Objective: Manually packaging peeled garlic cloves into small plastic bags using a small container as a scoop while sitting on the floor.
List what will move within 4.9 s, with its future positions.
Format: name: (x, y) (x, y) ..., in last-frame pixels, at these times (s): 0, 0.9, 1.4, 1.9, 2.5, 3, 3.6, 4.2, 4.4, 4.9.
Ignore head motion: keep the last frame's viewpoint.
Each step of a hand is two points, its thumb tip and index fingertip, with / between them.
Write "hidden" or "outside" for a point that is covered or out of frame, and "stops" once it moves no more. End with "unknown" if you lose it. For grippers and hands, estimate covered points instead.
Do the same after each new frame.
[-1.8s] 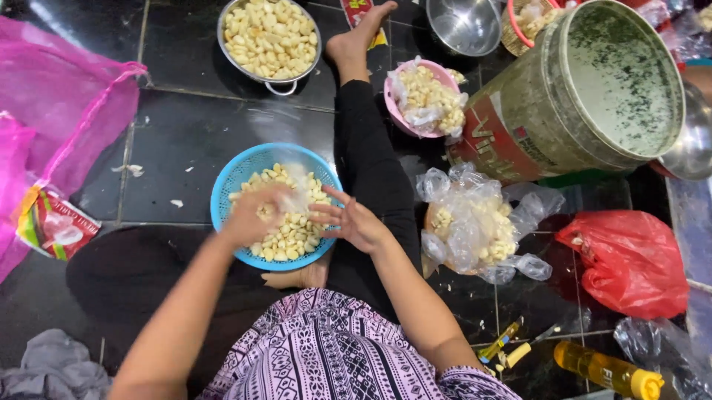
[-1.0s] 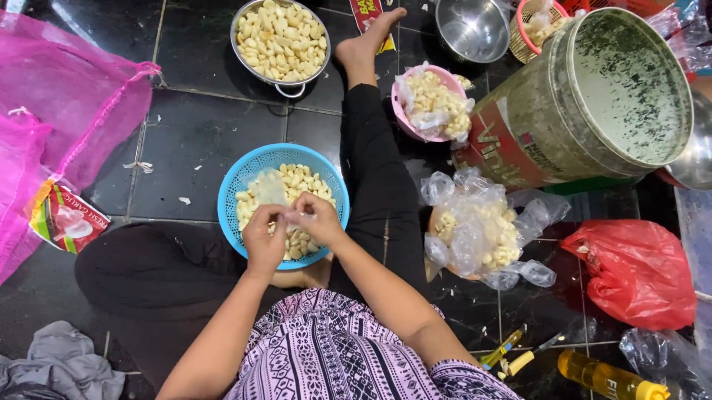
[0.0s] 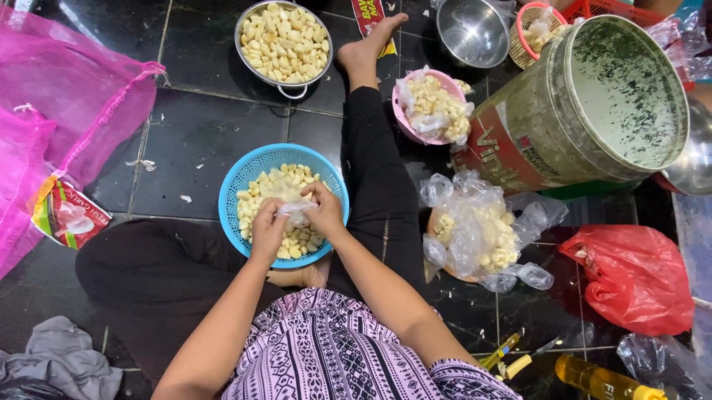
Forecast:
small clear plastic bag of garlic: (294, 204) (285, 204) (298, 196) (266, 186) (273, 188) (279, 197) (284, 200) (281, 198) (278, 198) (286, 195)
handful of peeled garlic cloves: hidden hidden hidden hidden hidden (309, 199) (297, 176) (304, 180) (298, 196) (307, 188)
left hand: (286, 212)/(285, 213) (272, 203)/(276, 198) (298, 229)/(300, 220) (264, 206)/(265, 194) (273, 210)/(271, 200) (275, 215)/(281, 212) (283, 220)/(285, 222) stops
right hand: (305, 210)/(303, 194) (302, 208)/(290, 211) (305, 200)/(302, 197) (301, 200)/(304, 178) (290, 218)/(303, 207) (306, 173)/(304, 177) (292, 165)/(291, 168) (291, 173)/(292, 173) (288, 195)/(295, 196) (296, 188)/(304, 189)

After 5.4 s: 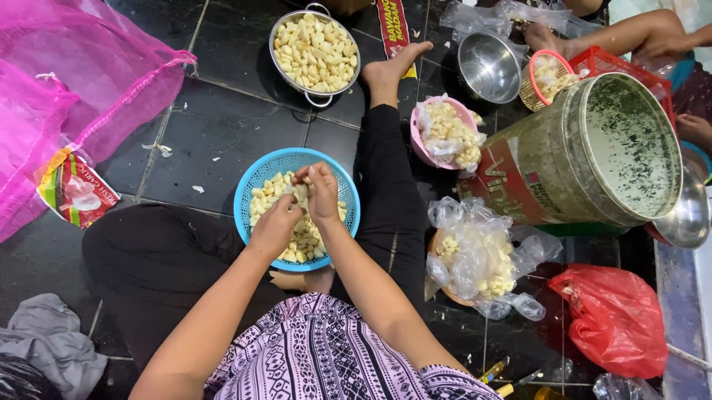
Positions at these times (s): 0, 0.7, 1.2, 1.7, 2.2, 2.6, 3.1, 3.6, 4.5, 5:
small clear plastic bag of garlic: (298, 197) (281, 181) (270, 173) (279, 179) (287, 184) (284, 188) (278, 196) (283, 179) (276, 171) (278, 172)
handful of peeled garlic cloves: hidden hidden hidden (321, 201) (319, 171) (295, 174) hidden hidden hidden hidden
left hand: (290, 217)/(299, 217) (277, 196)/(283, 194) (271, 190)/(275, 185) (282, 197)/(286, 195) (281, 204)/(289, 204) (280, 205)/(285, 209) (277, 213)/(280, 215) (270, 186)/(272, 188) (271, 186)/(273, 190) (271, 193)/(271, 195)
right hand: (311, 164)/(309, 173) (297, 201)/(298, 182) (274, 227)/(290, 212) (318, 178)/(315, 189) (333, 146)/(322, 150) (303, 152)/(294, 159) (299, 152)/(279, 162) (295, 169)/(299, 153) (281, 226)/(277, 210) (299, 206)/(298, 195)

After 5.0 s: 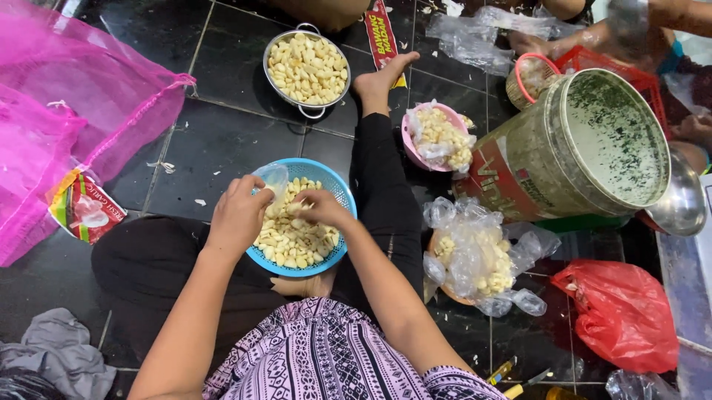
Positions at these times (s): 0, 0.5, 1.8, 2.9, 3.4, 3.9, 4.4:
small clear plastic bag of garlic: (273, 182) (283, 181) (299, 244) (350, 297) (349, 272) (335, 250) (351, 302)
left hand: (267, 203)/(267, 204) (283, 205)/(282, 207) (327, 265)/(316, 232) (333, 304)/(339, 279) (302, 264)/(315, 282) (317, 276)/(315, 281) (331, 301)/(337, 290)
right hand: (297, 215)/(294, 204) (286, 189)/(286, 175) (298, 276)/(296, 267) (347, 318)/(347, 258) (326, 299)/(326, 299) (351, 287)/(356, 285) (354, 289)/(352, 288)

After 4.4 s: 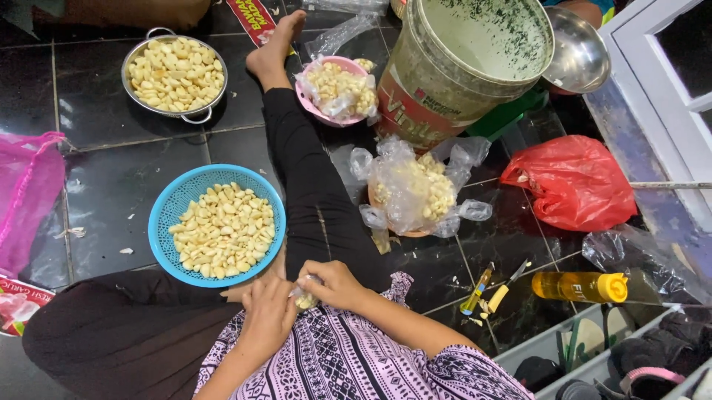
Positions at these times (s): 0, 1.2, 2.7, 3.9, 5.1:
small clear plastic bag of garlic: (305, 298) (309, 289) (274, 298) (304, 59) (304, 59)
left hand: (293, 303)/(295, 290) (303, 294)/(308, 285) (286, 290)/(290, 281) (281, 280)/(279, 274) (292, 296)/(301, 296)
right hand: (304, 284)/(303, 284) (308, 298)/(307, 284) (297, 278)/(291, 283) (346, 114)/(344, 98) (412, 231)/(423, 229)

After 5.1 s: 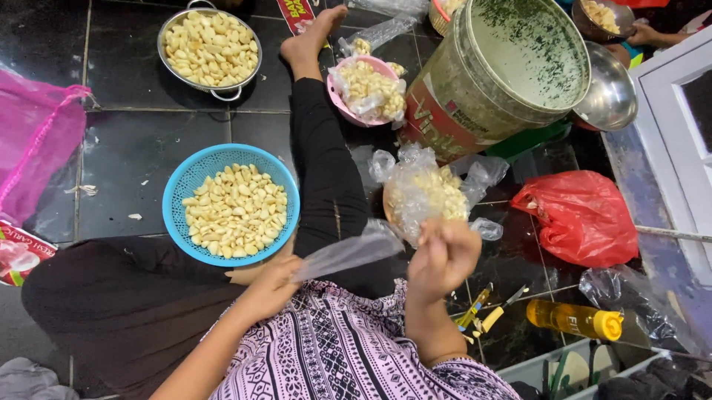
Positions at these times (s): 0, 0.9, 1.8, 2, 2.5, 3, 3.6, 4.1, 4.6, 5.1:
small clear plastic bag of garlic: (339, 256) (243, 244) (298, 292) (308, 296) (307, 284) (306, 284) (307, 275) (302, 280) (316, 226) (361, 59)
left hand: (298, 282)/(306, 284) (244, 253)/(256, 257) (289, 287)/(291, 275) (292, 298)/(300, 286) (306, 299)/(312, 294) (295, 287)/(300, 277) (295, 272)/(295, 258) (292, 277)/(294, 269) (276, 267)/(273, 260) (273, 272)/(273, 264)
right hand: (435, 234)/(445, 234) (291, 282)/(293, 276) (302, 274)/(299, 274) (308, 284)/(306, 282) (308, 280)/(310, 273) (300, 287)/(299, 277) (307, 271)/(300, 265) (308, 267)/(297, 264) (323, 215)/(326, 214) (368, 93)/(375, 81)

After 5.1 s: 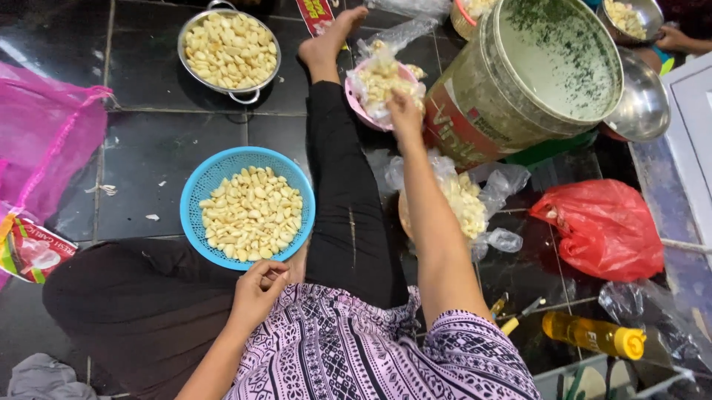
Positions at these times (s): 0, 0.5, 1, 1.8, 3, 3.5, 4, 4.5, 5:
small clear plastic bag of garlic: hidden hidden (538, 199) (345, 222) (320, 296) (322, 291) (319, 295) (323, 279) (312, 282)
left hand: (287, 277)/(287, 270) (294, 277)/(295, 270) (300, 282)/(300, 269) (310, 302)/(301, 298) (303, 291)/(308, 275) (317, 304)/(324, 297) (309, 289)/(314, 284) (314, 286)/(321, 272) (300, 276)/(299, 269)
right hand: (387, 101)/(394, 89) (409, 256)/(446, 192) (497, 205)/(537, 194) (292, 321)/(285, 264) (320, 267)/(317, 269) (323, 284)/(323, 277) (318, 287)/(312, 282) (321, 281)/(313, 267) (319, 276)/(316, 262)

